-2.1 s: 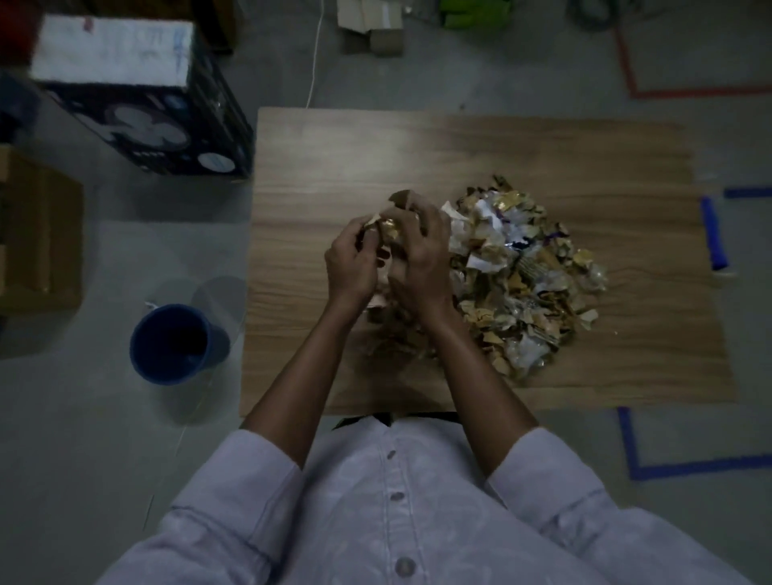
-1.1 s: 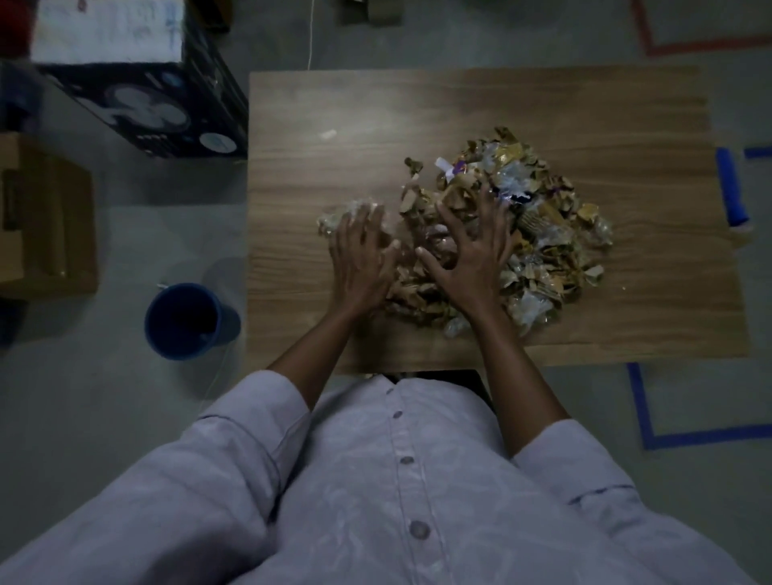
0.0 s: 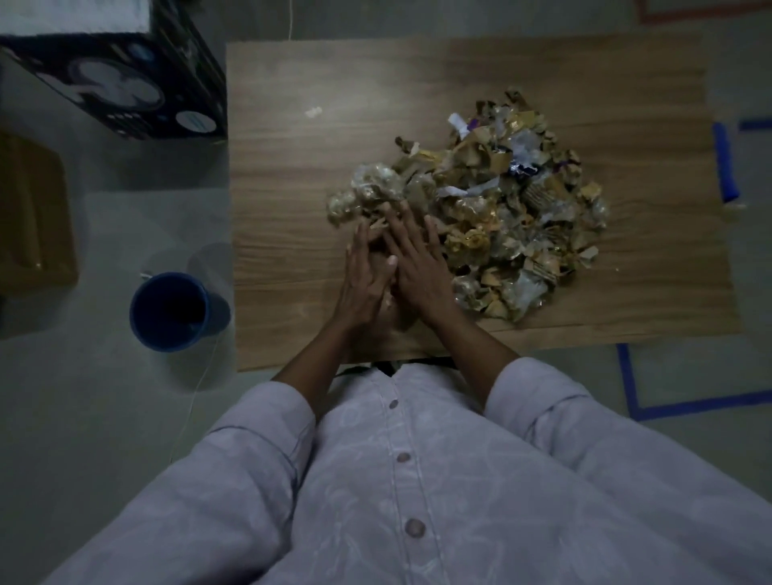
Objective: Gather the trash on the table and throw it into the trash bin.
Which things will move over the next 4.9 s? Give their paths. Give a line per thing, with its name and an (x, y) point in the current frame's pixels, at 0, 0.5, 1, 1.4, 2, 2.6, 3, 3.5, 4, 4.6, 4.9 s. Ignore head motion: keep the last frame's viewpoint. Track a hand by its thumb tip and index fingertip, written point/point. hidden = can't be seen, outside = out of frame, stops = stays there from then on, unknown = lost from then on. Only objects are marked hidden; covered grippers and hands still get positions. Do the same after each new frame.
pile of cardboard and plastic scraps: (482, 211) (477, 208) (483, 180) (485, 184) (492, 183) (505, 193) (497, 191) (490, 184) (489, 179) (491, 175) (503, 172)
left hand: (392, 259)/(364, 224) (450, 316)/(413, 261) (431, 263)/(410, 218) (481, 314)/(496, 273) (546, 288)/(563, 244) (442, 301)/(393, 291) (466, 271)/(415, 251) (472, 251)/(418, 234) (551, 268)/(555, 216) (567, 210)/(560, 157) (565, 175)/(560, 126)
right hand: (391, 255)/(386, 214) (455, 298)/(533, 275) (442, 258)/(503, 233) (497, 278)/(550, 262) (582, 250)/(618, 256) (499, 282)/(518, 234) (512, 276)/(527, 230) (522, 268)/(545, 230) (591, 224)/(615, 216) (588, 165)/(584, 156) (582, 128)/(575, 115)

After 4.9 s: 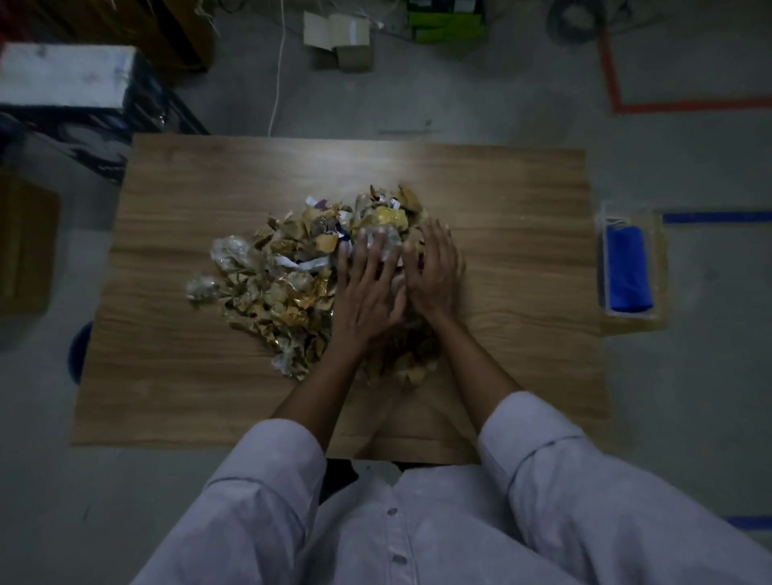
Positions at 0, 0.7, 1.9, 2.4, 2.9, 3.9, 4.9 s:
handful of cardboard scraps and wrappers: hidden hidden hidden hidden (268, 305) (282, 317) (282, 312)
left hand: (400, 287)/(392, 240) (386, 278)/(358, 225) (296, 252)/(287, 211) (289, 279)/(300, 262) (249, 298)/(253, 300) (265, 279)/(285, 288) (281, 268)/(312, 283)
right hand: (411, 244)/(424, 226) (379, 240)/(384, 219) (273, 336)/(318, 260) (268, 301)/(314, 257) (280, 288)/(299, 282) (300, 300)/(294, 332) (293, 293)/(290, 290)

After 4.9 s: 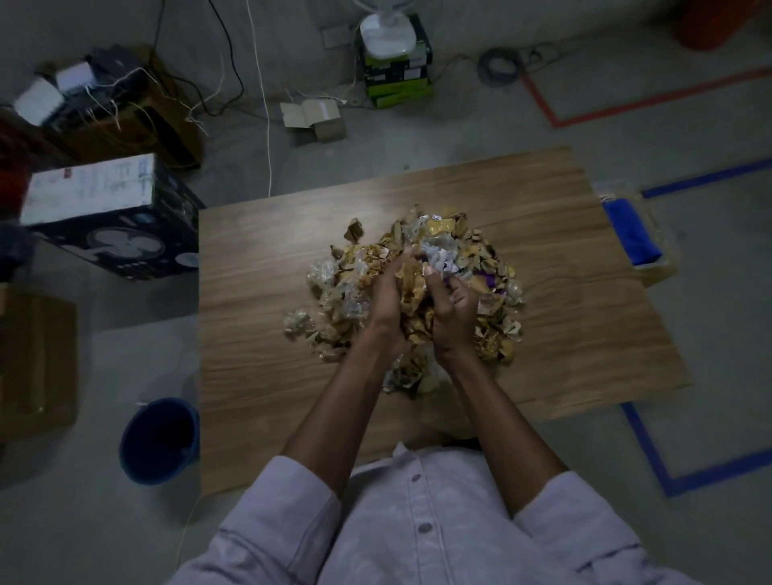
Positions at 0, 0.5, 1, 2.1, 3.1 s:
handful of cardboard scraps and wrappers: (416, 293) (420, 288) (413, 285) (414, 278) (433, 272)
left hand: (411, 256)/(432, 266) (434, 274)/(437, 274) (402, 262)/(410, 272) (400, 281)/(415, 282) (410, 259)/(447, 257)
right hand: (428, 272)/(419, 274) (432, 272)/(430, 265) (422, 271)/(407, 267) (418, 269)/(409, 259) (451, 253)/(434, 242)

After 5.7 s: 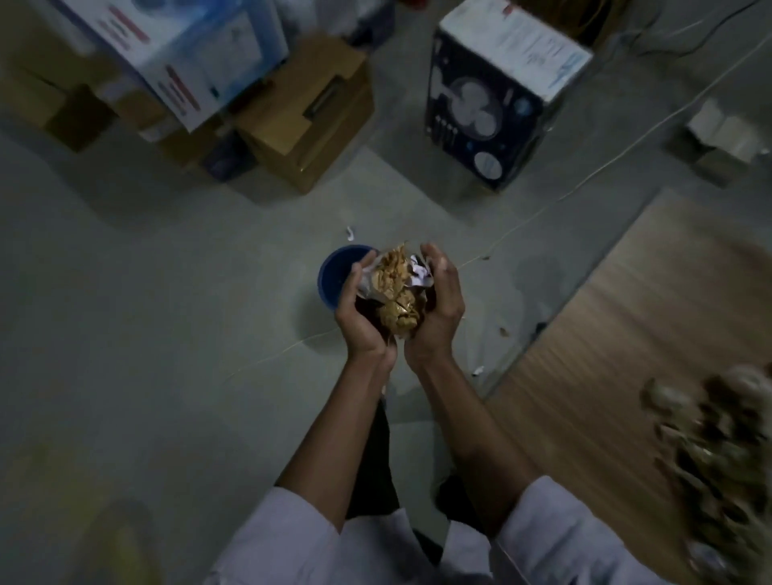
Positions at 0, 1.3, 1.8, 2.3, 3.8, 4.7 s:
pile of cardboard and plastic scraps: (718, 464) (718, 464) (718, 464) (718, 464) outside outside

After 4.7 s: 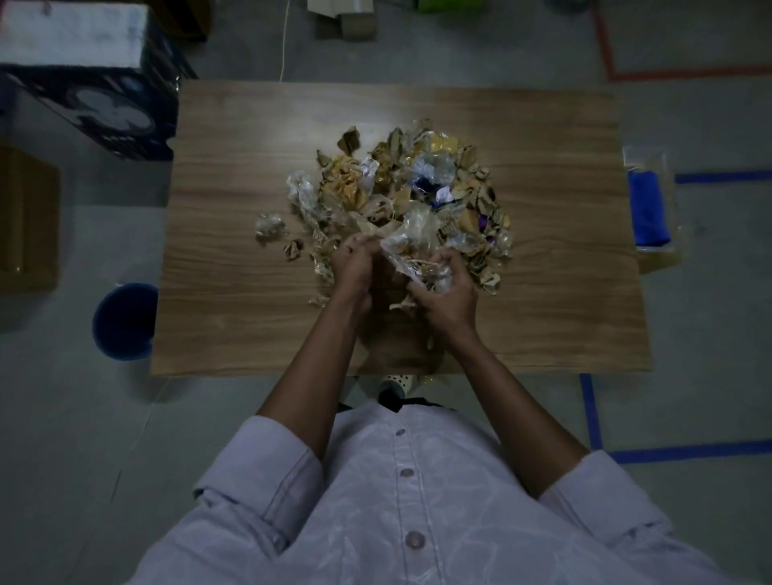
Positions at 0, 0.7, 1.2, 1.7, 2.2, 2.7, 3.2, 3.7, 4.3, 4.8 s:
handful of clear plastic and scraps: (408, 253) (410, 261) (419, 236) (441, 233) (436, 217) (421, 216) (402, 218) (311, 190) (7, 283) (116, 323)
left hand: (382, 253)/(381, 243) (409, 226)/(415, 247) (413, 223)/(439, 231) (408, 232)/(408, 230) (363, 199)/(388, 210) (426, 197)/(419, 192) (387, 189)/(393, 214) (272, 176)/(285, 169) outside (54, 315)/(75, 318)
right hand: (409, 283)/(430, 267) (413, 298)/(412, 252) (404, 241)/(422, 204) (446, 213)/(441, 222) (431, 203)/(427, 202) (413, 191)/(428, 188) (398, 210)/(400, 191) (272, 189)/(298, 164) outside (64, 316)/(74, 314)

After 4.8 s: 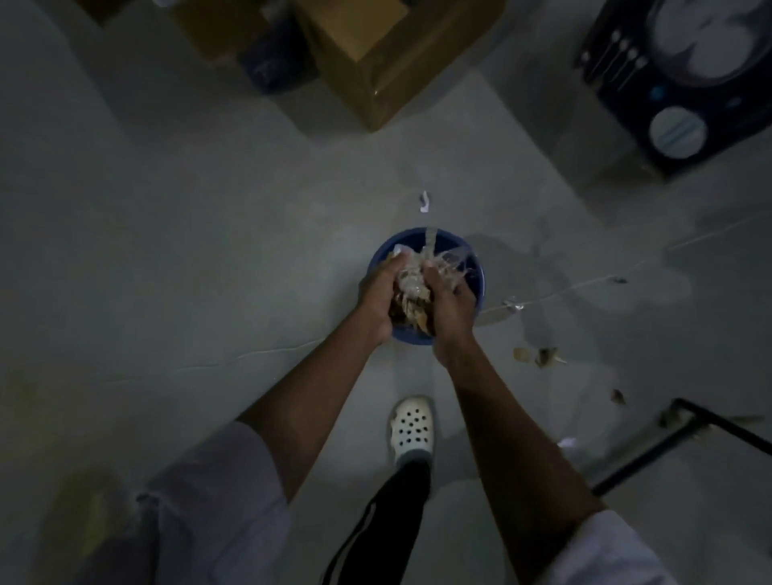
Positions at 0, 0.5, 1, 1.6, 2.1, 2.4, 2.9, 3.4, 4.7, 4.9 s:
handful of clear plastic and scraps: (421, 285) (429, 298) stops
left hand: (416, 257)/(419, 270) (468, 292)/(463, 287) unknown
right hand: (424, 270)/(426, 269) (529, 292)/(517, 305) unknown

